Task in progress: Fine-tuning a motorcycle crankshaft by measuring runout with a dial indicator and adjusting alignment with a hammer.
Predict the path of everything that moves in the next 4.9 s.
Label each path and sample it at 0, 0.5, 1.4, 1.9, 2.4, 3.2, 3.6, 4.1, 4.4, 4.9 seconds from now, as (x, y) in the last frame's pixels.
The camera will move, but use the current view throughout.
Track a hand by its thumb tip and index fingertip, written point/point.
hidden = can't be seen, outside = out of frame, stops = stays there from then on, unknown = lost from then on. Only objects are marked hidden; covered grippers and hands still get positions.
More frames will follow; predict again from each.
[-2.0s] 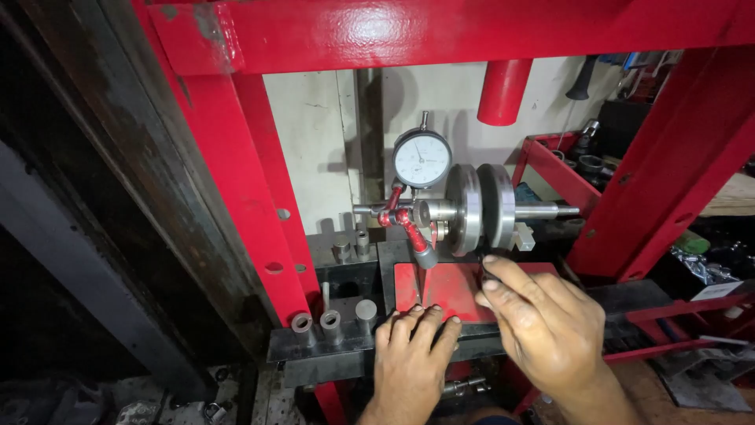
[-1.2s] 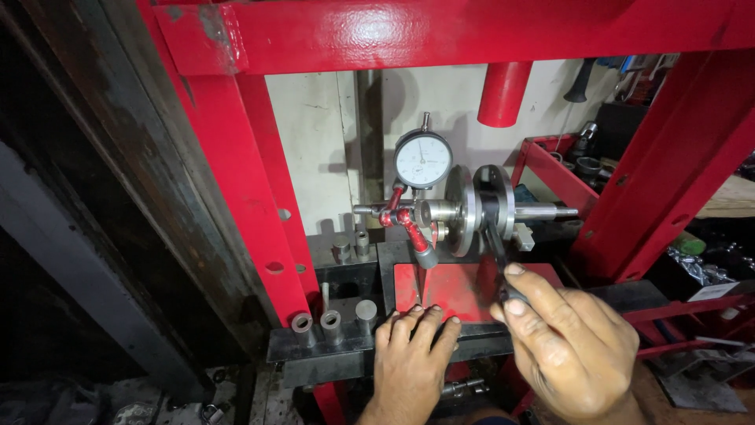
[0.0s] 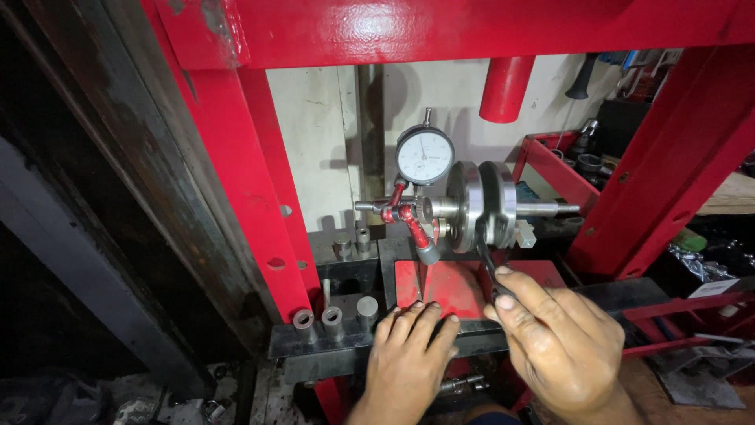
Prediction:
left hand: (457, 345)/(455, 320) (357, 189)/(377, 139) (369, 160)/(432, 127) (358, 152)/(443, 129) (363, 150)/(445, 133) (355, 155)/(443, 122) (345, 150)/(431, 103) (357, 156)/(445, 122) (350, 148)/(435, 106) (352, 153)/(436, 111)

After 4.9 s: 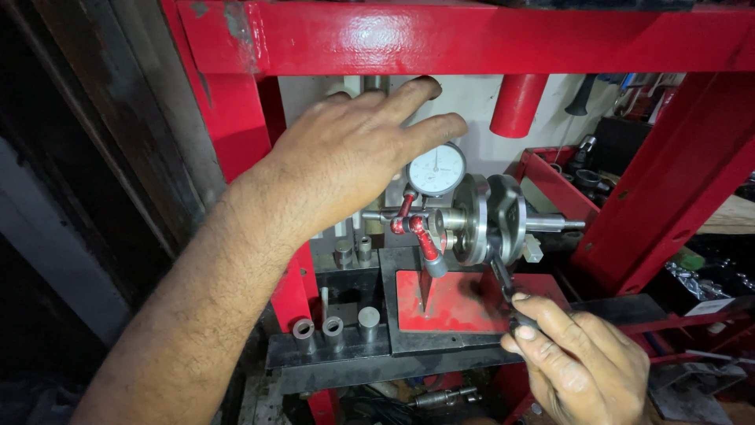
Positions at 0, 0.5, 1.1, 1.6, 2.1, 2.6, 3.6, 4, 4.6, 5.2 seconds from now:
left hand: (368, 161)/(457, 121) (363, 159)/(451, 117) (339, 159)/(427, 122) (328, 166)/(402, 123) (330, 163)/(398, 123) (326, 163)/(399, 121) (333, 164)/(398, 124) (337, 162)/(398, 124) (336, 165)/(402, 130) (456, 252)/(496, 223)
right hand: (508, 330)/(526, 332) (486, 296)/(504, 298) (510, 310)/(528, 312) (511, 325)/(526, 328) (508, 330)/(524, 329) (494, 307)/(506, 303) (488, 274)/(501, 283) stops

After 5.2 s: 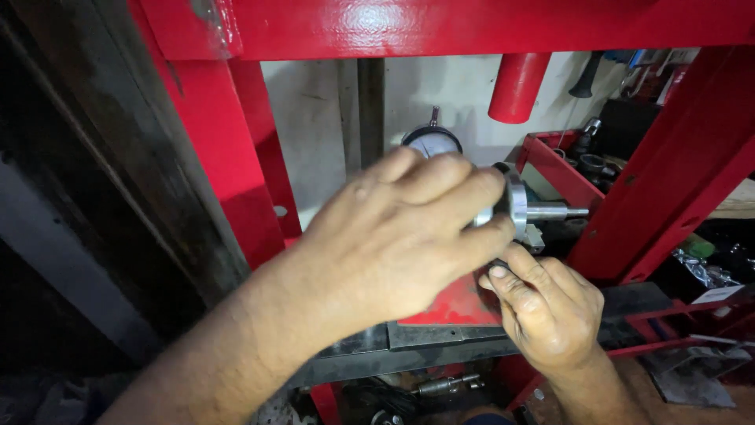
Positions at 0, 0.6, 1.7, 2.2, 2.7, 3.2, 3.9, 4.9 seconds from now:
left hand: (452, 249)/(494, 217) (466, 223)/(475, 224) (394, 178)/(385, 192) (392, 187)/(380, 201) (383, 191)/(373, 210) (381, 199)/(372, 217) (383, 200)/(370, 218) (383, 195)/(373, 212)

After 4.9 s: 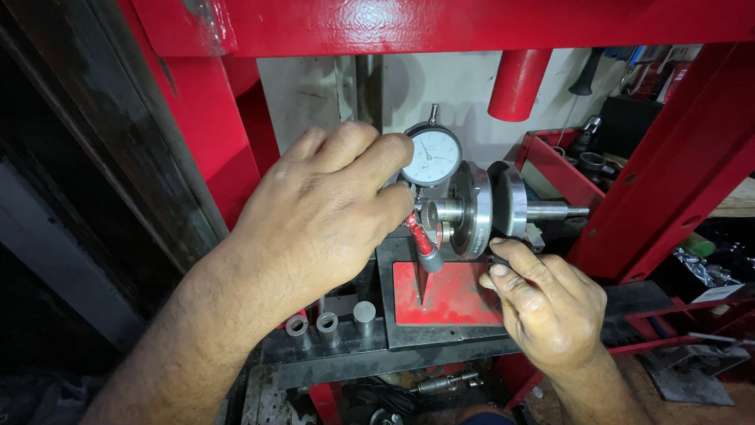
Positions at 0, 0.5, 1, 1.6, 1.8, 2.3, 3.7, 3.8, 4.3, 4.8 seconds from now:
steel crankshaft with connecting rod: (488, 209) (493, 210) (494, 209) (490, 215) (494, 213) (484, 209) (488, 229) (494, 232) (574, 336) outside
left hand: (379, 193)/(369, 210) (461, 350)/(461, 304) (460, 237)/(499, 219) (461, 245)/(478, 220) (465, 243)/(495, 211) (451, 235)/(485, 205) (449, 279)/(500, 194) (441, 276)/(497, 220) (518, 357)/(543, 314) outside
right hand: (488, 269)/(504, 275) (493, 278)/(508, 277) (505, 275)/(511, 274) (567, 181)/(538, 170) (534, 195)/(529, 142) (517, 194)/(531, 208) (519, 224)/(559, 212) (531, 226)/(591, 240) (620, 376)/(653, 333) outside/(458, 406)

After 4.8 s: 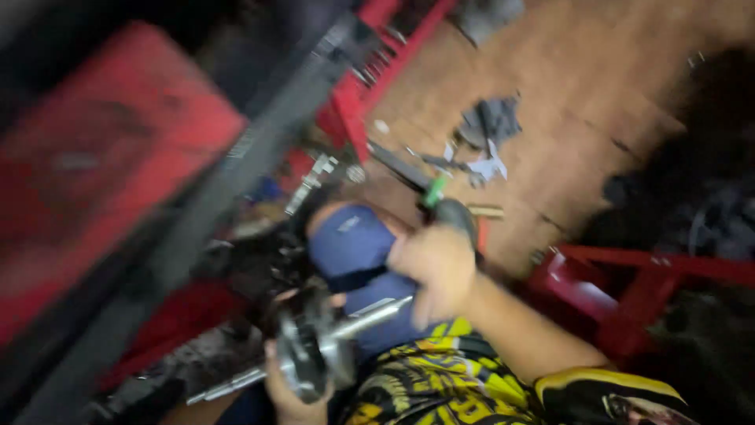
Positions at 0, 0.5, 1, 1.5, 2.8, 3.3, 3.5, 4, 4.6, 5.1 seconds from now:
steel crankshaft with connecting rod: (309, 345) (315, 335) (347, 328) (350, 321) (351, 317) (372, 361) (406, 346) (610, 259) outside outside
brass hammer with orange handle: (484, 217) (484, 217) (440, 315) (358, 326) (389, 321) hidden hidden hidden hidden hidden
left hand: (272, 350)/(297, 320) (290, 323)/(306, 318) (325, 314)/(333, 313) (332, 312)/(332, 303) (329, 305)/(330, 300) (353, 330)/(360, 341) unknown
right hand: (417, 298)/(411, 259) (483, 380)/(491, 385) (489, 378)/(489, 376) (432, 393)/(435, 371) (444, 383)/(448, 364) unknown

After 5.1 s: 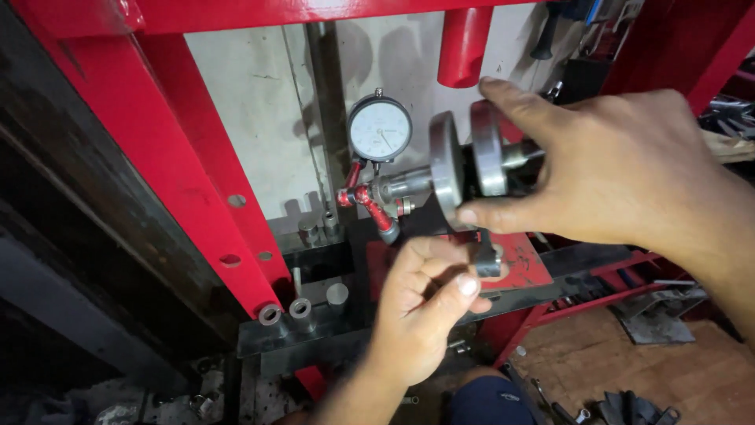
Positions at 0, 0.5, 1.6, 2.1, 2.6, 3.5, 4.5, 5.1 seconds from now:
steel crankshaft with connecting rod: (468, 165) (459, 164) (451, 191) (439, 192) (442, 190) (446, 186) (450, 180) (455, 182)
left hand: (471, 280)/(463, 265) (343, 218)/(328, 196) (379, 193)/(384, 177) (367, 191)/(366, 182) (374, 188)/(375, 182) (376, 187)/(380, 177) (380, 179)/(378, 178) (362, 194)/(354, 156)
right hand: (467, 224)/(496, 78) (460, 193)/(477, 87) (457, 142)/(491, 179) (450, 213)/(458, 145) (461, 216)/(463, 125) (467, 203)/(456, 123) (482, 155)/(451, 129) (497, 256)/(500, 236)

